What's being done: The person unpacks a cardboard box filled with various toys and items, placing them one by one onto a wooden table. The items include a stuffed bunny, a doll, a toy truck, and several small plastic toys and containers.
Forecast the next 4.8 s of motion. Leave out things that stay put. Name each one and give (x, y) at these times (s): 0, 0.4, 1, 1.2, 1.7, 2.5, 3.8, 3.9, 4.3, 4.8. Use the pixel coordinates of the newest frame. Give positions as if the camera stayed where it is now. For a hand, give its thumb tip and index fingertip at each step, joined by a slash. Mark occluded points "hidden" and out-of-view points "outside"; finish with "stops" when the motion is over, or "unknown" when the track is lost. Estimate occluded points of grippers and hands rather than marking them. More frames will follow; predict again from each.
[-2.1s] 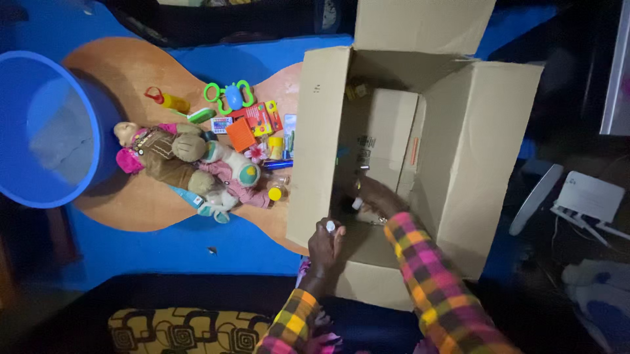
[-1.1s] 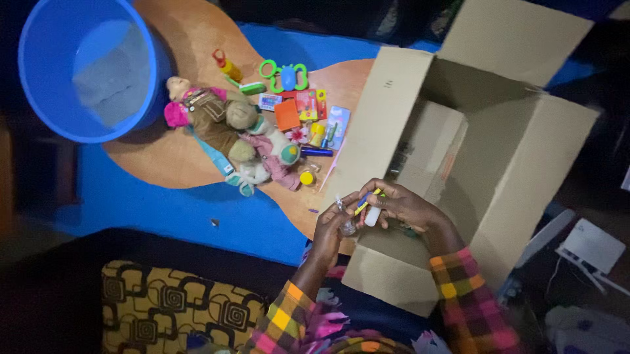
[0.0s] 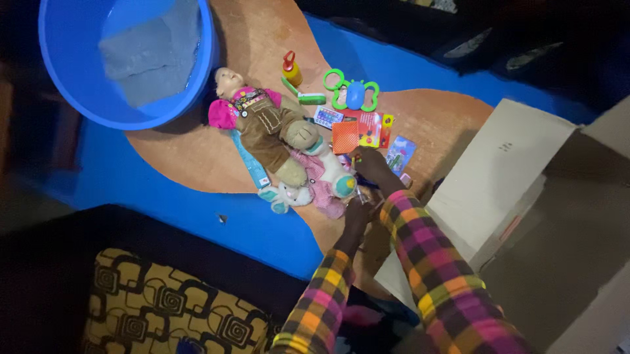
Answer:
shiny metal trinket: (459, 274) (459, 274) (459, 274) (459, 274) (459, 274) hidden hidden hidden hidden (526, 292)
bunch of small clear bottles with teal and blue caps: (561, 252) (561, 252) (561, 252) (561, 252) (561, 252) (561, 252) (516, 224) (505, 221) (484, 210) (564, 279)
left hand: (374, 197)/(370, 204) (379, 193)/(378, 194) (378, 198)/(372, 196) (381, 194)/(365, 185) (417, 209)/(418, 203) (475, 289)/(491, 281) (464, 255)/(470, 240) (466, 256)/(472, 240) (459, 253)/(468, 237) (480, 244)/(480, 226)
right hand: (353, 163)/(352, 157) (369, 159)/(363, 144) (526, 270)/(522, 262) (517, 269)/(519, 256) (452, 251)/(461, 245) (445, 252)/(463, 246) (450, 217)/(457, 205) (453, 209)/(443, 208) (450, 208)/(440, 202) (504, 251)/(502, 227)

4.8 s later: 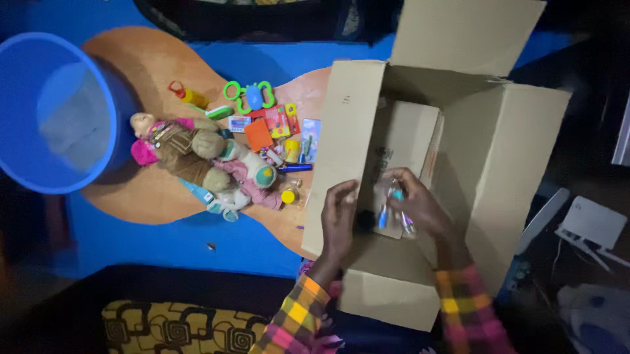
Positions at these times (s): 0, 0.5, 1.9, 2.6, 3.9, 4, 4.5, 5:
shiny metal trinket: (408, 226) (307, 213) hidden hidden hidden hidden hidden hidden
bunch of small clear bottles with teal and blue caps: (390, 204) (281, 202) (309, 165) (307, 149) stops
orange crayon: (431, 165) (431, 165) (431, 165) hidden (420, 159) (408, 160) (354, 196) (346, 193)
dark teal plastic piece: (365, 220) (365, 220) (365, 220) (365, 220) (365, 220) (365, 220) (365, 220) (379, 201)
left hand: (352, 198)/(352, 183) (285, 194)/(289, 185) (303, 180)/(300, 179) (340, 191)/(328, 174) (367, 201)/(357, 171) (375, 200)/(368, 172) (362, 193)/(367, 185) (356, 191)/(359, 182)
right hand: (387, 197)/(384, 178) (289, 197)/(292, 178) (321, 160)/(326, 153) (383, 178)/(382, 169) (417, 173)/(429, 161) (405, 174)/(411, 162) (383, 193)/(385, 186) (382, 197)/(388, 201)

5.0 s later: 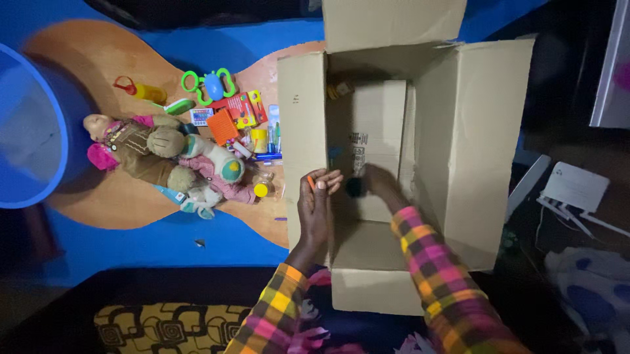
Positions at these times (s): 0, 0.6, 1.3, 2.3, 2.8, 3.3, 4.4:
orange crayon: (311, 183) (340, 195) (327, 207) (319, 191) (319, 196) (305, 193) hidden
dark teal plastic piece: (355, 187) (356, 186) (337, 231) (332, 216) (331, 220) (320, 217) hidden
small light blue plastic clip: (335, 152) (335, 152) hidden (334, 185) (332, 194) (319, 191) (209, 127)
small jar with yellow lid: (338, 90) (338, 90) (338, 90) (338, 90) (350, 113) (362, 135) (207, 116)
left hand: (319, 181)/(324, 170) (339, 182)/(349, 166) (336, 203)/(346, 204) (331, 187)/(339, 186) (327, 195)/(337, 195) (314, 191)/(323, 193) (207, 125)/(208, 125)
right hand: (360, 182)/(367, 185) (371, 182)/(372, 171) (340, 156)/(339, 149) (362, 144)/(359, 148) (354, 83)/(352, 83) (356, 143)/(373, 121) (218, 127)/(217, 106)

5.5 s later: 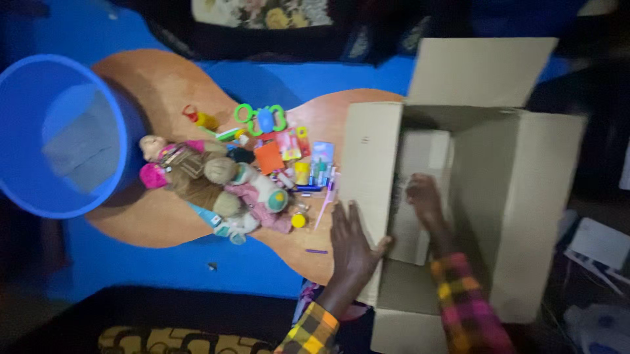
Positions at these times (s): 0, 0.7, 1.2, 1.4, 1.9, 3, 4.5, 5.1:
cardboard box: (451, 211) (435, 205) (437, 204) (440, 202) (440, 203) (443, 206) (474, 201) (453, 210)
small green stick: hidden hidden hidden hidden hidden (395, 196) (326, 159) hidden
left hand: (390, 239)/(349, 201) (368, 237)/(353, 209) (372, 236)/(359, 210) (372, 237)/(360, 209) (372, 235)/(358, 209) (374, 237)/(356, 208) (383, 285)/(375, 262) (385, 263)/(378, 227)
right hand: (422, 183)/(416, 173) (381, 203)/(382, 192) (366, 208)/(365, 204) (367, 205)/(365, 200) (374, 205)/(374, 201) (388, 198)/(387, 187) (318, 163)/(319, 147) (332, 154)/(328, 143)

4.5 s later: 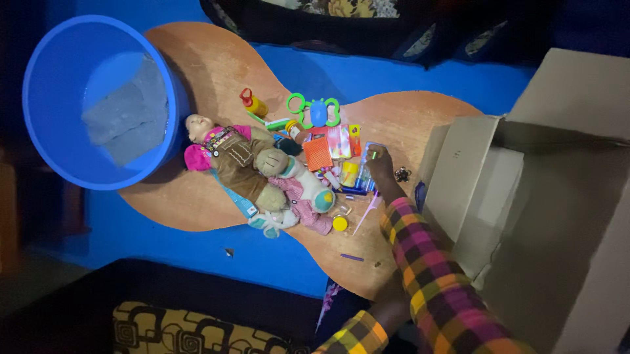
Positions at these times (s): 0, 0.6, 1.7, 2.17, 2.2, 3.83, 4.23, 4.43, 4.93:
cardboard box: (537, 221) (520, 230) (500, 216) (487, 212) (485, 211) (518, 231) (521, 221) (517, 230) (500, 223)
tiny teal item: hidden hidden hidden hidden hidden (379, 164) (356, 151) (379, 161) hidden
left hand: (425, 294)/(417, 269) (434, 274)/(432, 236) (430, 256)/(414, 217) (437, 258)/(417, 221) (435, 258)/(415, 221) (444, 273)/(432, 243) (439, 276)/(425, 246) (443, 275)/(425, 242) (436, 259)/(417, 223)
right hand: (364, 158)/(367, 142) (392, 153)/(390, 141) (440, 219)/(441, 219) (413, 249)/(411, 233) (412, 250)/(410, 235) (384, 168)/(385, 163) (355, 154)/(358, 148) (371, 159)/(375, 145) (444, 213)/(454, 189)

